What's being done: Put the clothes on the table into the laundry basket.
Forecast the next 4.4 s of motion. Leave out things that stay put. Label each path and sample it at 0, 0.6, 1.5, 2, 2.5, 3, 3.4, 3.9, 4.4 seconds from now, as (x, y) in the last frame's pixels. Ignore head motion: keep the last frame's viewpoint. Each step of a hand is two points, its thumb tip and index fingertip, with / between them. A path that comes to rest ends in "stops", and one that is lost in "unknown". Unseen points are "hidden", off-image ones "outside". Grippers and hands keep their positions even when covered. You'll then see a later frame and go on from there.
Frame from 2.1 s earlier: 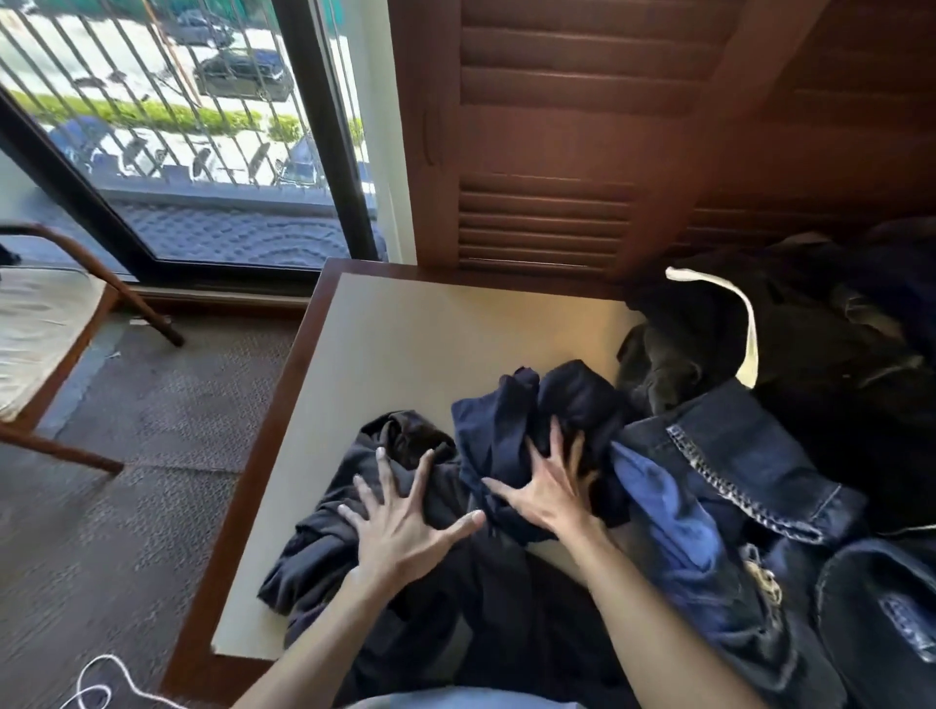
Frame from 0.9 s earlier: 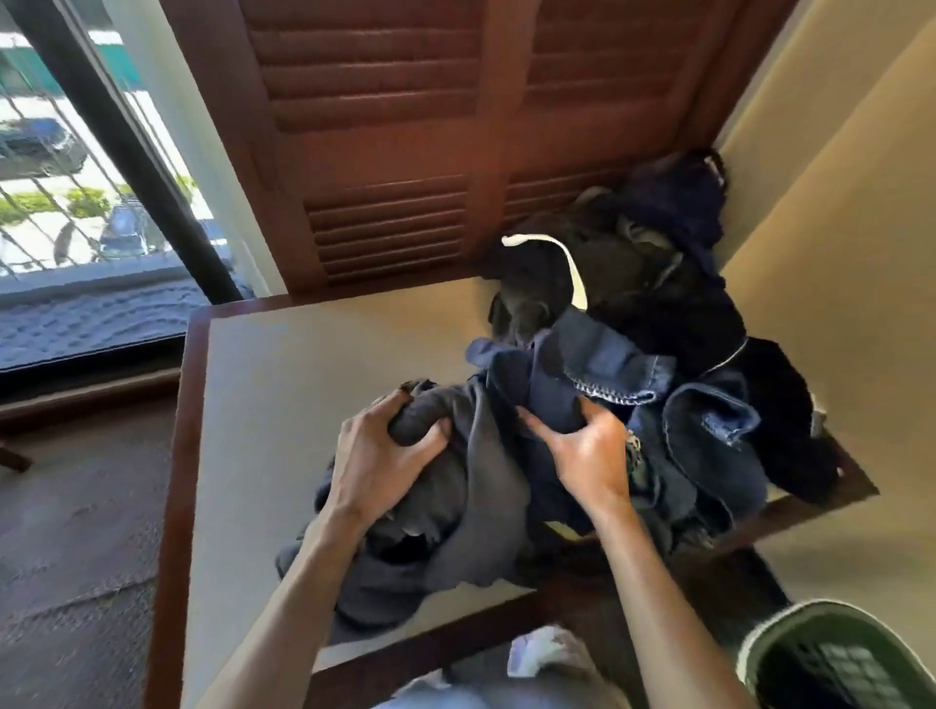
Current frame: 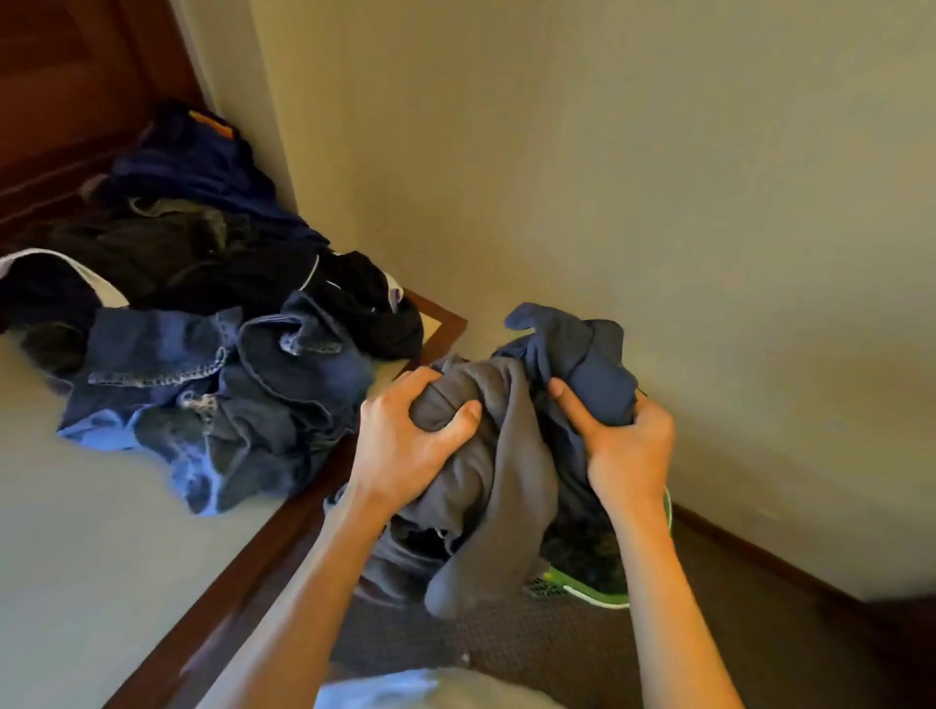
gray garment: (461, 482) (534, 443) (542, 501) (542, 501) (542, 501) (542, 501) hidden hidden hidden
navy garment: (578, 387) (651, 423) hidden hidden hidden hidden hidden hidden hidden
blue denim shorts: (219, 395) (219, 395) (219, 395) (219, 395) (219, 395) (219, 395) (190, 440) (38, 498) outside
left hand: (472, 398)/(455, 395) (580, 354)/(565, 360) (595, 440)/(585, 437) (476, 442)/(466, 438) (238, 451)/(230, 443) (94, 465)/(59, 446) (84, 548)/(51, 504) outside (39, 550)/outside
right hand: (558, 385)/(583, 377) (645, 413)/(661, 418) (660, 475)/(647, 476) (521, 446)/(513, 449) (294, 427)/(303, 411) (121, 520)/(148, 509) (157, 421)/(182, 391) (95, 495)/(120, 480) (74, 470)/(59, 479)

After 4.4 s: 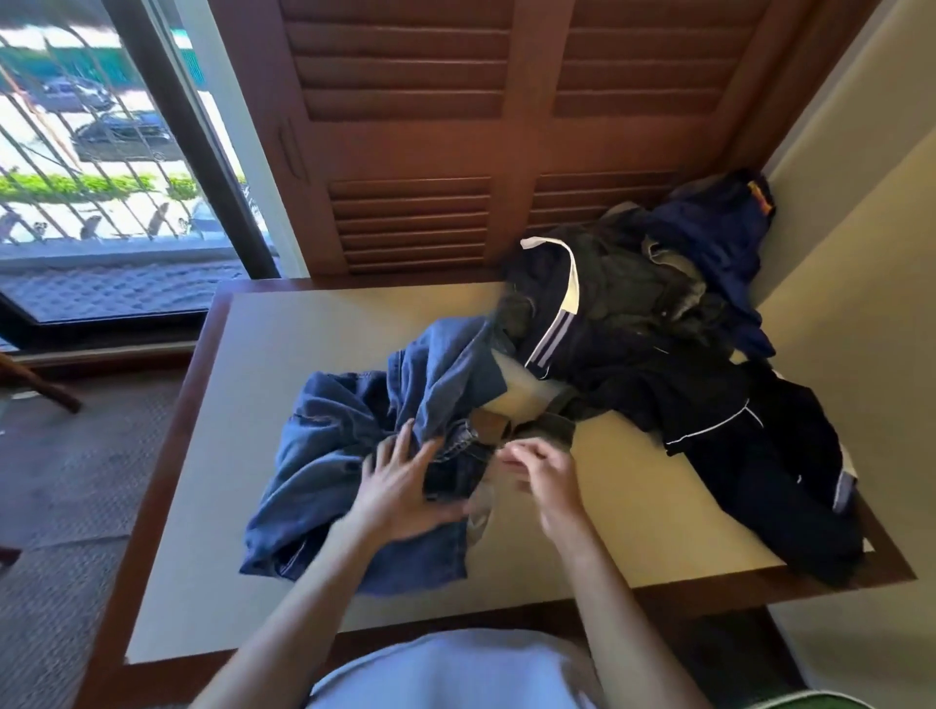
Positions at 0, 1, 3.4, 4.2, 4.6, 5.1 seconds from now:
blue denim shorts: (373, 453) (345, 402) (345, 402) (390, 444) (413, 470) (677, 591)
black garment with white piping: (702, 417) (694, 437) (563, 488) (565, 537) (554, 587) outside
left hand: (471, 507)/(441, 433) (522, 394)/(493, 343) (339, 360)/(324, 343) (433, 454)/(402, 435) (450, 447)/(419, 439) (834, 684)/(728, 626)
right hand: (510, 452)/(501, 453) (577, 438)/(581, 432) (508, 495)/(546, 441) (485, 550)/(516, 520) (550, 547)/(564, 549) outside

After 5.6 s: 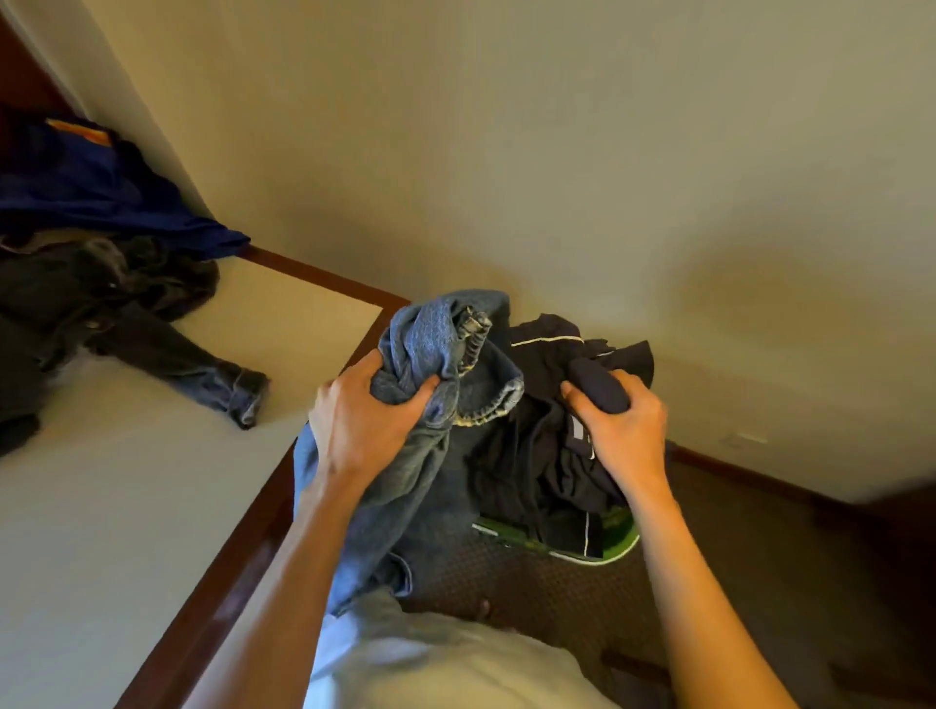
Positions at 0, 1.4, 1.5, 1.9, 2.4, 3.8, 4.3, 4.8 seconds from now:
blue denim shorts: (409, 424) (519, 457) (519, 457) (519, 457) (519, 457) hidden hidden hidden
black garment with white piping: (556, 439) (547, 518) (547, 518) hidden hidden hidden hidden hidden
royal blue garment with orange patch: (95, 183) (95, 183) (95, 183) (95, 183) (95, 183) (39, 224) (128, 443) (130, 411)
khaki shorts: (56, 236) (56, 236) (56, 236) (56, 236) (56, 236) (56, 236) outside outside
left hand: (437, 376)/(408, 383) (527, 397)/(512, 387) (500, 409)/(487, 394) (378, 427)/(364, 413) (98, 441)/(88, 434) outside unknown
right hand: (569, 387)/(585, 392) (577, 481)/(586, 475) (556, 467)/(564, 460) (446, 420)/(448, 410) (223, 395)/(227, 381) outside (63, 391)/(55, 394) outside

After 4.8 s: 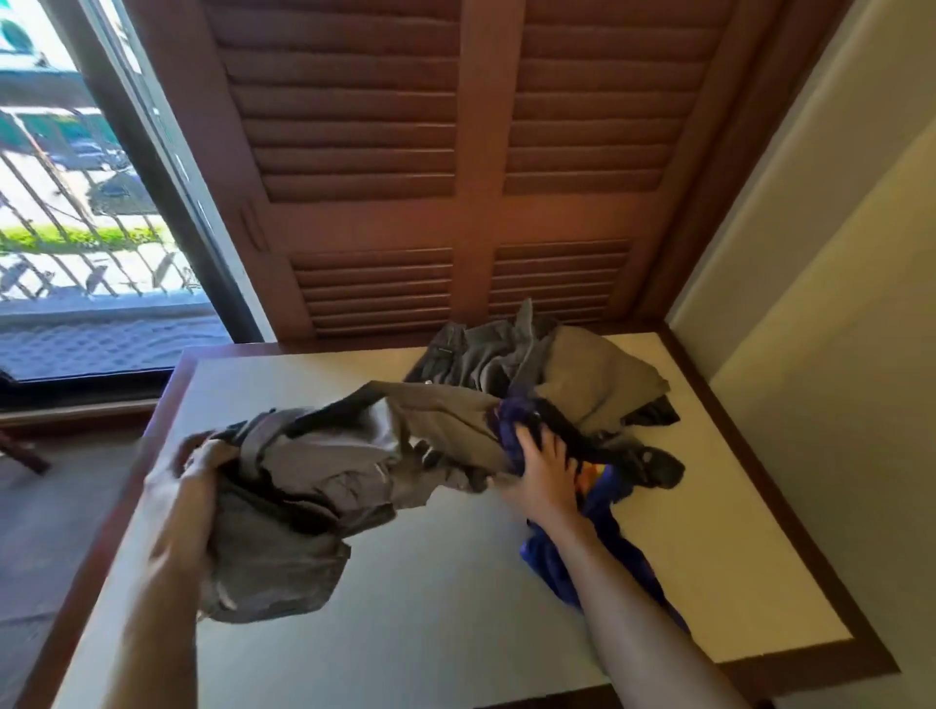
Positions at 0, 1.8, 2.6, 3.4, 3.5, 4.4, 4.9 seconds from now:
royal blue garment with orange patch: (585, 519) (471, 635) (471, 635) (471, 635) (471, 635) outside outside
khaki shorts: (336, 482) (384, 516) (227, 586) (227, 586) (227, 586) outside outside
left hand: (248, 452)/(254, 431) (352, 523)/(364, 494) (359, 552)/(313, 497) (348, 541)/(315, 483) (384, 563)/(355, 503) outside outside
right hand: (492, 472)/(518, 424) (370, 541)/(364, 536) (559, 484)/(585, 489) outside/(447, 620) outside/(460, 645) outside outside

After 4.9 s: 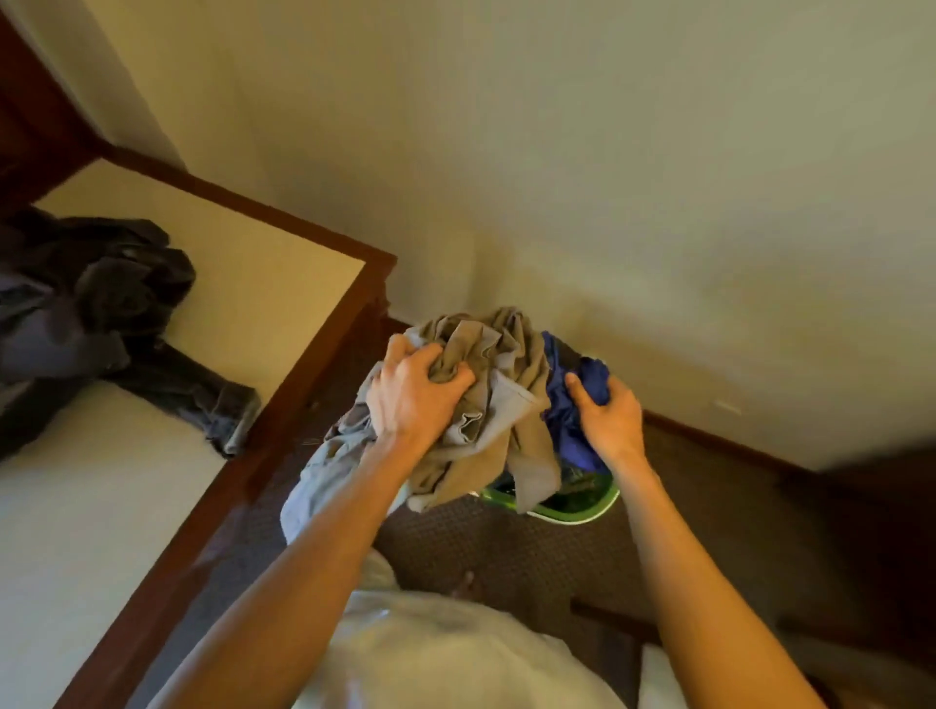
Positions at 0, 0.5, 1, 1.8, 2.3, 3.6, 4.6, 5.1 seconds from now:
khaki shorts: (446, 417) (509, 398) stops
dark gray denim jacket: (80, 358) (80, 358) (80, 358) (80, 358) (37, 400) (36, 500) (43, 525) outside
black shorts: (80, 292) (80, 292) (80, 292) (80, 292) (37, 247) (169, 288) (118, 307) (118, 307)
left hand: (471, 366)/(451, 370) (496, 346)/(491, 358) (386, 389)/(386, 396) outside outside (9, 481)/outside outside outside
right hand: (570, 374)/(574, 390) (608, 414)/(618, 418) (474, 396)/(480, 400) (13, 323)/(42, 264) outside (136, 329)/(125, 289) (99, 408)/(123, 392) outside

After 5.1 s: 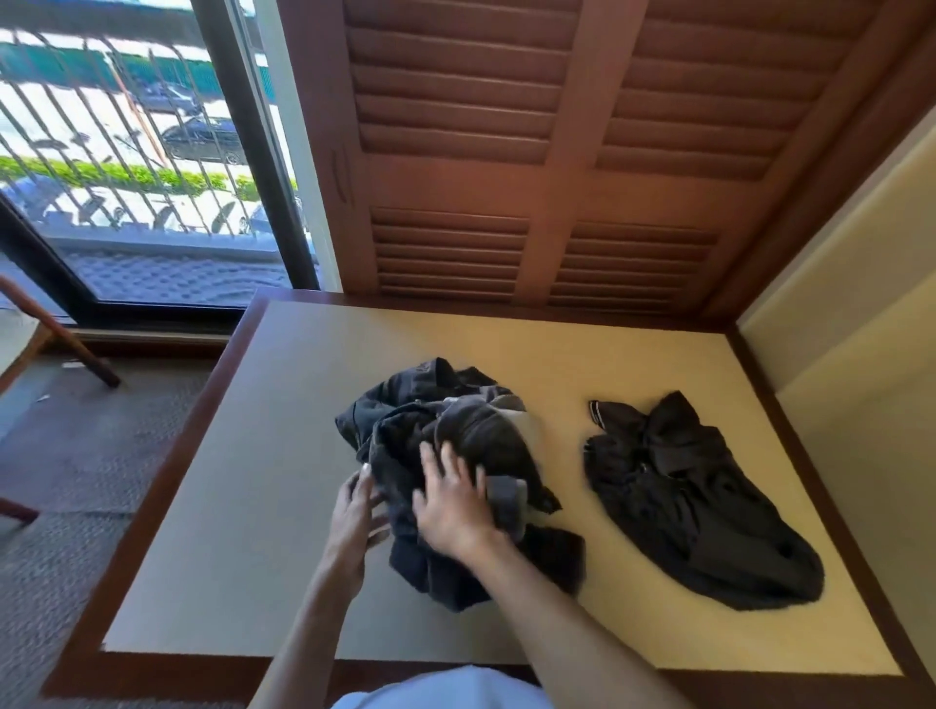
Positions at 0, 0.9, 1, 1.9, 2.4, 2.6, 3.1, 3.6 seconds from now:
dark gray denim jacket: (453, 475) (449, 474) (459, 477) (458, 467) (494, 463) (569, 485) outside outside
black shorts: (695, 504) (695, 504) (695, 504) (673, 479) (715, 529) (779, 552) outside outside
left hand: (374, 467)/(380, 468) (442, 431)/(417, 384) (481, 434)/(456, 377) (524, 430)/(499, 402) (582, 420)/(544, 396) (704, 473)/(649, 427) outside outside
right hand: (414, 488)/(431, 440) (483, 466)/(493, 440) (547, 457)/(573, 430) (591, 450)/(613, 452) (667, 464)/(691, 472) (791, 536)/(785, 565) outside unknown

